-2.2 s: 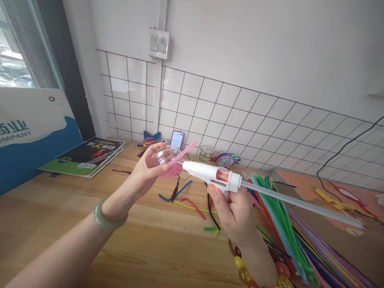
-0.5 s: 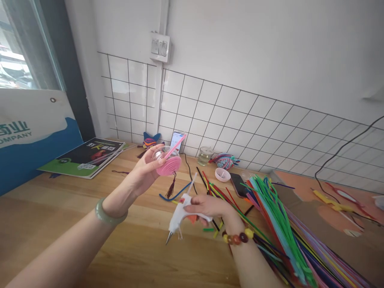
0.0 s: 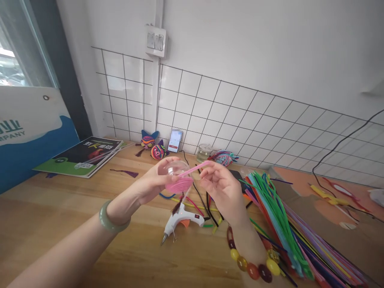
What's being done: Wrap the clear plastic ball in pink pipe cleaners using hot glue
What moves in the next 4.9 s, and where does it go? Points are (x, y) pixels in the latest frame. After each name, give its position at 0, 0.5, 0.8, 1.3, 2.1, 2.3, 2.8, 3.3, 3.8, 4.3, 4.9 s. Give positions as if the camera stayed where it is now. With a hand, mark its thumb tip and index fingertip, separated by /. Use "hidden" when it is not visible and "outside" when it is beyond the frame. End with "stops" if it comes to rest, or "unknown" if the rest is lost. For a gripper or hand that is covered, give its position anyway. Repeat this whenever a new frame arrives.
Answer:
clear plastic ball with pink pipe cleaner wrap and tassel: (178, 177) (182, 183) stops
left hand: (179, 177)/(180, 161) (182, 184)/(183, 166) (181, 183)/(183, 166) (181, 183)/(183, 165) (180, 184)/(184, 164) (181, 181)/(185, 161) (174, 165)/(183, 158) (189, 181)/(187, 168) (179, 171)/(183, 165) (186, 180)/(182, 165) (185, 181)/(186, 167)
right hand: (199, 178)/(202, 165) (202, 178)/(199, 183) (201, 178)/(199, 184) (198, 178)/(197, 184) (192, 179)/(190, 175) (193, 176)/(184, 175) (193, 175)/(187, 166) (190, 176)/(183, 171) (190, 177)/(185, 170) (186, 180)/(188, 166) (190, 180)/(189, 167)

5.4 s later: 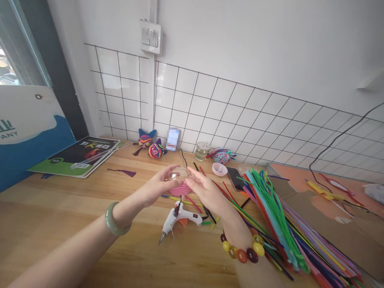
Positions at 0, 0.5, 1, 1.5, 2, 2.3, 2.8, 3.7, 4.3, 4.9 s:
clear plastic ball with pink pipe cleaner wrap and tassel: (180, 182) (179, 179) (180, 179) (180, 179) (178, 179) (177, 180) (177, 180) (175, 178) (169, 169) (158, 160)
white hot glue gun: (177, 215) (177, 215) (177, 215) (177, 215) (177, 215) (177, 215) (177, 215) (177, 215) (176, 215) (200, 179)
left hand: (185, 178)/(182, 166) (182, 177)/(181, 166) (183, 177)/(181, 166) (182, 177)/(181, 165) (184, 176)/(180, 165) (185, 177)/(178, 166) (183, 178)/(178, 166) (179, 173)/(180, 166) (167, 163)/(177, 158) (155, 153)/(164, 147)
right hand: (185, 177)/(186, 166) (192, 171)/(189, 169) (190, 175)/(190, 181) (191, 177)/(191, 182) (189, 177)/(190, 183) (187, 178)/(188, 184) (186, 179)/(188, 184) (190, 172)/(191, 177) (180, 224)/(193, 215) (206, 184)/(204, 194)

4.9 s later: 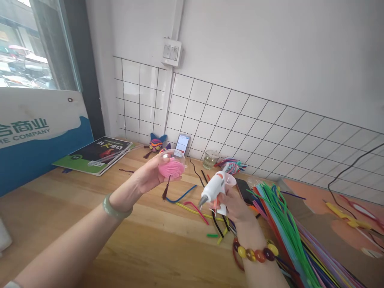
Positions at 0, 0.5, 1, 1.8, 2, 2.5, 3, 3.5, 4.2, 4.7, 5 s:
clear plastic ball with pink pipe cleaner wrap and tassel: (172, 165) (174, 164) (177, 165) (178, 166) (178, 166) (178, 166) (179, 166) (179, 166) (177, 164) (177, 165) (183, 171)
white hot glue gun: (215, 188) (227, 182) (224, 187) (221, 188) (221, 188) (220, 188) (221, 187) (221, 187) (204, 201) (186, 224) (190, 222)
left hand: (170, 158)/(177, 152) (173, 162)/(175, 148) (175, 163)/(177, 149) (177, 163)/(179, 150) (177, 164)/(179, 151) (177, 163)/(180, 150) (177, 163)/(179, 150) (176, 163)/(180, 150) (177, 161)/(177, 150) (176, 162)/(178, 150) (182, 170)/(186, 157)
right hand: (218, 194)/(215, 203) (222, 190)/(215, 193) (212, 192)/(212, 190) (210, 194)/(207, 186) (209, 194)/(207, 187) (209, 194)/(208, 188) (210, 194)/(209, 187) (210, 193)/(209, 186) (213, 193)/(203, 207) (186, 216)/(199, 222) (199, 187)/(201, 172)

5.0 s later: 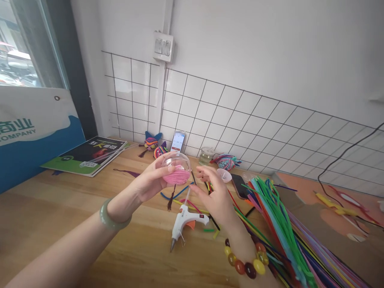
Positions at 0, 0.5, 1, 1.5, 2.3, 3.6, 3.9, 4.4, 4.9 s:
clear plastic ball with pink pipe cleaner wrap and tassel: (176, 169) (182, 179) (181, 180) (182, 181) (184, 180) (190, 182) (189, 181) (189, 178) (187, 177)
left hand: (176, 167)/(179, 155) (183, 177)/(189, 167) (183, 178)/(191, 170) (182, 171)/(194, 170) (181, 168)/(194, 171) (184, 168)/(194, 189) (184, 170)/(194, 180) (183, 171)/(191, 170) (183, 170)/(189, 165)
right hand: (193, 183)/(195, 168) (189, 192)/(187, 176) (188, 192)/(186, 182) (190, 192)/(187, 179) (194, 191)/(189, 176) (198, 180)/(195, 173) (197, 183)/(195, 172) (192, 189)/(194, 169) (191, 190)/(195, 169)

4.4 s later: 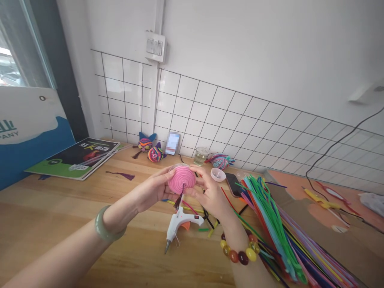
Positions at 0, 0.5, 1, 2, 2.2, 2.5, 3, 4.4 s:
clear plastic ball with pink pipe cleaner wrap and tassel: (182, 179) (180, 178) (181, 177) (196, 168) (197, 167) (196, 167) (189, 172) (173, 182)
left hand: (176, 172)/(184, 171) (176, 172)/(182, 166) (176, 170)/(184, 168) (190, 196)/(183, 214) (192, 197)/(188, 215) (192, 201)/(190, 225) (176, 169)/(177, 168) (176, 176)/(176, 164)
right hand: (185, 190)/(187, 170) (184, 191)/(188, 170) (183, 191)/(189, 170) (195, 178)/(204, 164) (195, 178)/(204, 165) (194, 179)/(203, 165) (189, 187)/(198, 170) (175, 198)/(175, 180)

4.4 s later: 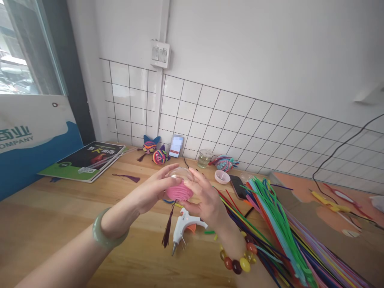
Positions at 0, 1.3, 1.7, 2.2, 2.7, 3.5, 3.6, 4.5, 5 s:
left hand: (182, 178)/(181, 166) (177, 172)/(180, 165) (179, 175)/(181, 166) (180, 174)/(180, 164) (181, 176)/(181, 167) (178, 169)/(183, 166) (177, 166)/(187, 170) (182, 177)/(178, 163) (178, 170)/(175, 162)
right hand: (182, 200)/(182, 182) (182, 201)/(185, 179) (186, 198)/(191, 175) (185, 199)/(189, 176) (181, 200)/(186, 176) (183, 200)/(187, 176) (183, 199)/(188, 174) (180, 202)/(191, 170) (184, 195)/(194, 165)

